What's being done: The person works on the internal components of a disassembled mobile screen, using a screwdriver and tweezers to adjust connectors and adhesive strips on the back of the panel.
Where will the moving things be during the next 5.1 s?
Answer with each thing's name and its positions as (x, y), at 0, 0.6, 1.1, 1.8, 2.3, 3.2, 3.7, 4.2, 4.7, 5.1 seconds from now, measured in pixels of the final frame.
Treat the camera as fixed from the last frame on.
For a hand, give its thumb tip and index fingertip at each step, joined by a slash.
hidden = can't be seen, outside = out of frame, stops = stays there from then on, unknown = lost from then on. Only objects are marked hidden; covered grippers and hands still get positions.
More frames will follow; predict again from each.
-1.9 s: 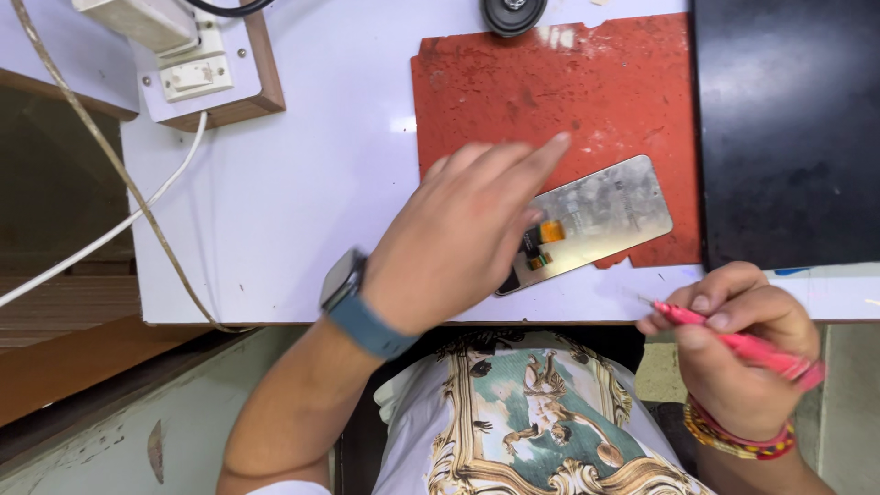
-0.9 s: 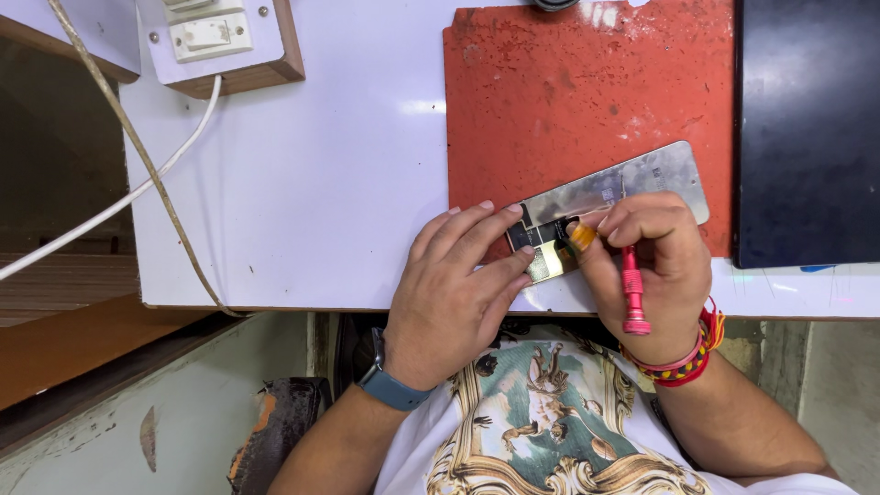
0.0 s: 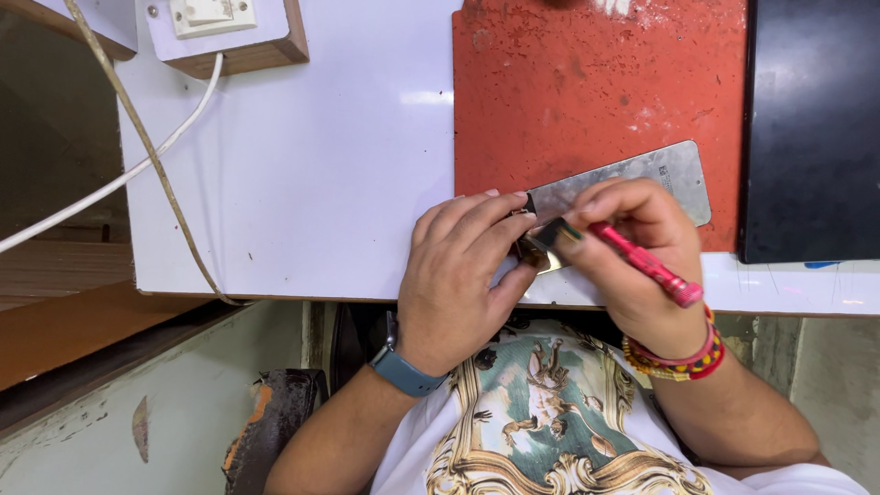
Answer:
red precision screwdriver: (635, 254) (652, 276) (634, 272) (637, 271) (612, 280) (603, 255) (572, 242) (571, 234) (604, 243) (633, 249)
left hand: (532, 264)/(530, 214) (504, 247)/(535, 226) (496, 250)/(516, 236) (456, 260)/(491, 240) (531, 325)/(549, 235) (519, 277)/(514, 255) unknown
right hand: (569, 239)/(592, 220) (604, 260)/(604, 239) (591, 248)/(586, 234) (593, 244)/(588, 231) (574, 257)/(568, 246) (551, 239)/(552, 218) (546, 232)/(518, 207) (549, 228)/(526, 211) (555, 224)/(555, 201) (581, 199)/(577, 186)

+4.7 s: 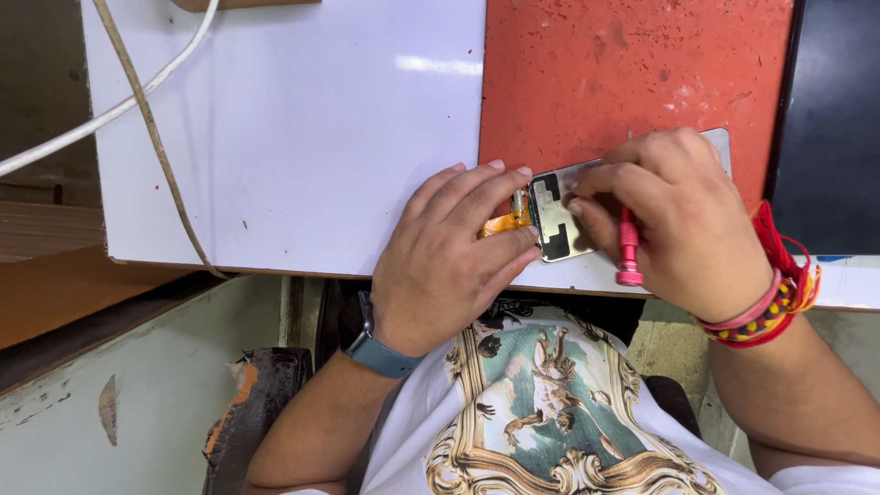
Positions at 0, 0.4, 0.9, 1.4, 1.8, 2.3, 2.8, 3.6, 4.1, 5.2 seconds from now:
red precision screwdriver: (628, 231) (666, 239) (642, 262) (648, 259) (653, 250) (651, 250) (649, 250) (658, 254) (623, 293) (596, 267)
right hand: (575, 209)/(579, 184) (612, 183)/(608, 168) (589, 238)/(617, 241) (584, 235)/(617, 236) (591, 231)/(622, 232) (588, 233)/(618, 232) (586, 234)/(617, 232) (597, 233)/(629, 238) (598, 261)/(623, 207) (577, 248)/(571, 220)

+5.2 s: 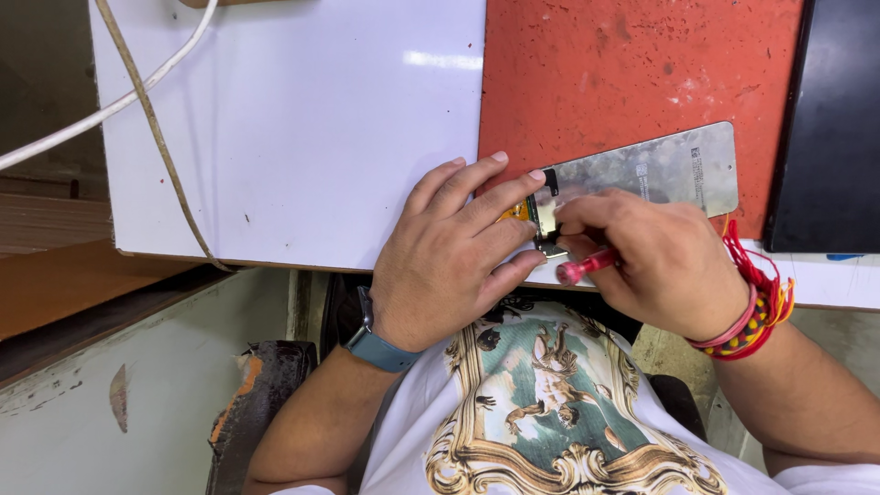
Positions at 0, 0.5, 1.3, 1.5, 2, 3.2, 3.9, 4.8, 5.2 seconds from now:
red precision screwdriver: (598, 261) (597, 264) (571, 256) (586, 247) (557, 261) (544, 263) (633, 235) (598, 251) (597, 265)
right hand: (579, 243)/(573, 214) (583, 251)/(575, 223) (573, 245)/(557, 210) (584, 235)/(575, 203) (580, 251)/(565, 219) (571, 250)/(561, 229) (595, 240)/(610, 212) (586, 244)/(597, 233) (576, 251)/(599, 241)

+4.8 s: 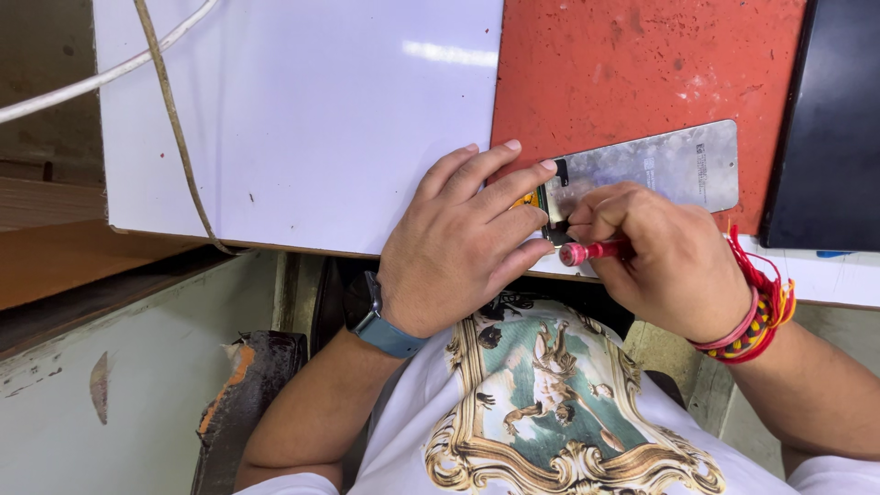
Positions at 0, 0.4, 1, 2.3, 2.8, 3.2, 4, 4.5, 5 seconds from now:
red precision screwdriver: (605, 249) (604, 262) (584, 259) (596, 247) (612, 213) (619, 204) (626, 187) (616, 201) hidden
right hand: (593, 242)/(606, 230) (583, 248)/(608, 238) (581, 256)/(591, 223) (572, 234)/(603, 209) (574, 227)/(608, 185) (579, 235)/(608, 188) (578, 224)/(600, 181) (593, 217)/(600, 196) (652, 352)/(638, 336)

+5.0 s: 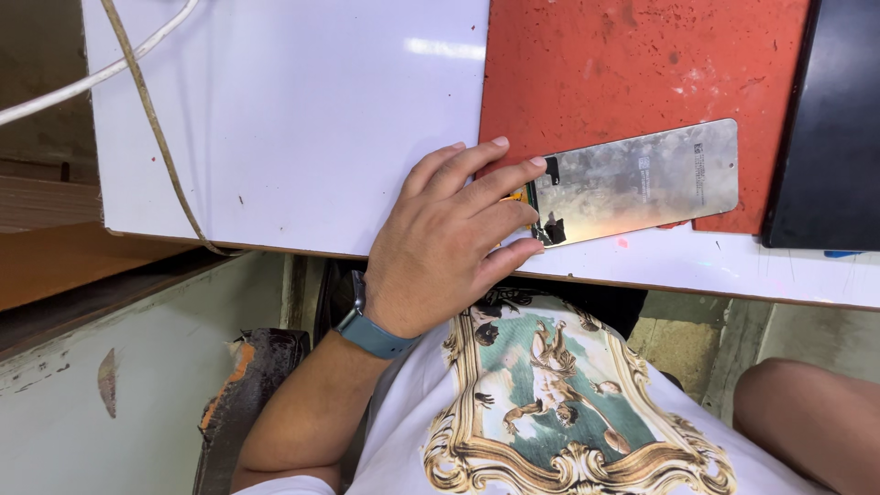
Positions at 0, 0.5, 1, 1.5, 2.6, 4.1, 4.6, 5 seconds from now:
red precision screwdriver: hidden hidden hidden (558, 249) (579, 201) (570, 189) (594, 151) (634, 117)
black adhesive tape strip: (551, 226) (551, 226) (551, 226) (531, 226) (538, 223) (540, 199) (545, 167) (564, 143)
right hand: (645, 351)/(631, 336) (651, 369)/(631, 349) (659, 332)/(630, 313) (580, 241)/(542, 228) (561, 219)/(556, 193) (555, 206)/(556, 182) (569, 173)/(572, 145) (592, 133)/(601, 138)

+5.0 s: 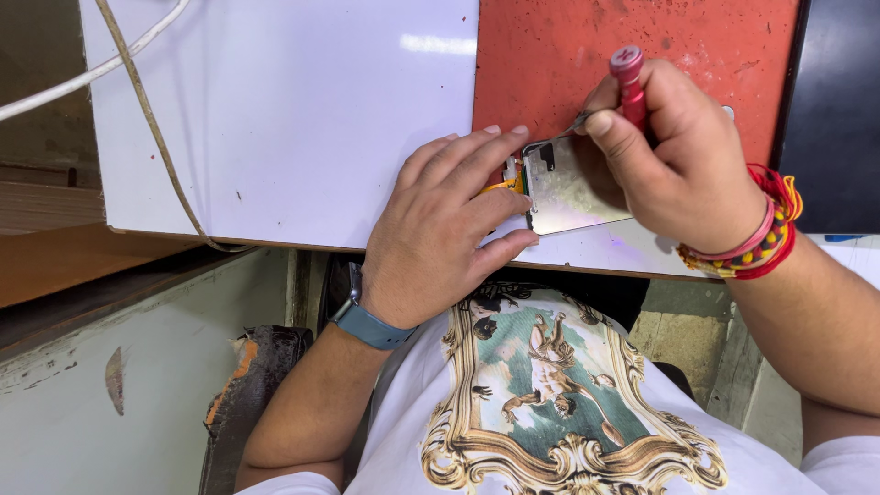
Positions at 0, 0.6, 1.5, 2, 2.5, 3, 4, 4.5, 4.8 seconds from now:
red precision screwdriver: (634, 103) (676, 67) (718, 78) (877, 274) (817, 300) (565, 231) (786, 203) (872, 329) (854, 323)
black adhesive tape strip: (564, 132) (593, 109) (672, 85) (774, 268) (733, 301) hidden hidden hidden hidden
right hand: (591, 121)/(601, 127) (639, 85)/(632, 105) (717, 46)/(707, 62) (796, 275)/(805, 278) (757, 311)/(748, 290) (556, 233)/(541, 204) (725, 190)/(721, 187) (835, 335)/(822, 328) (803, 335)/(803, 321)

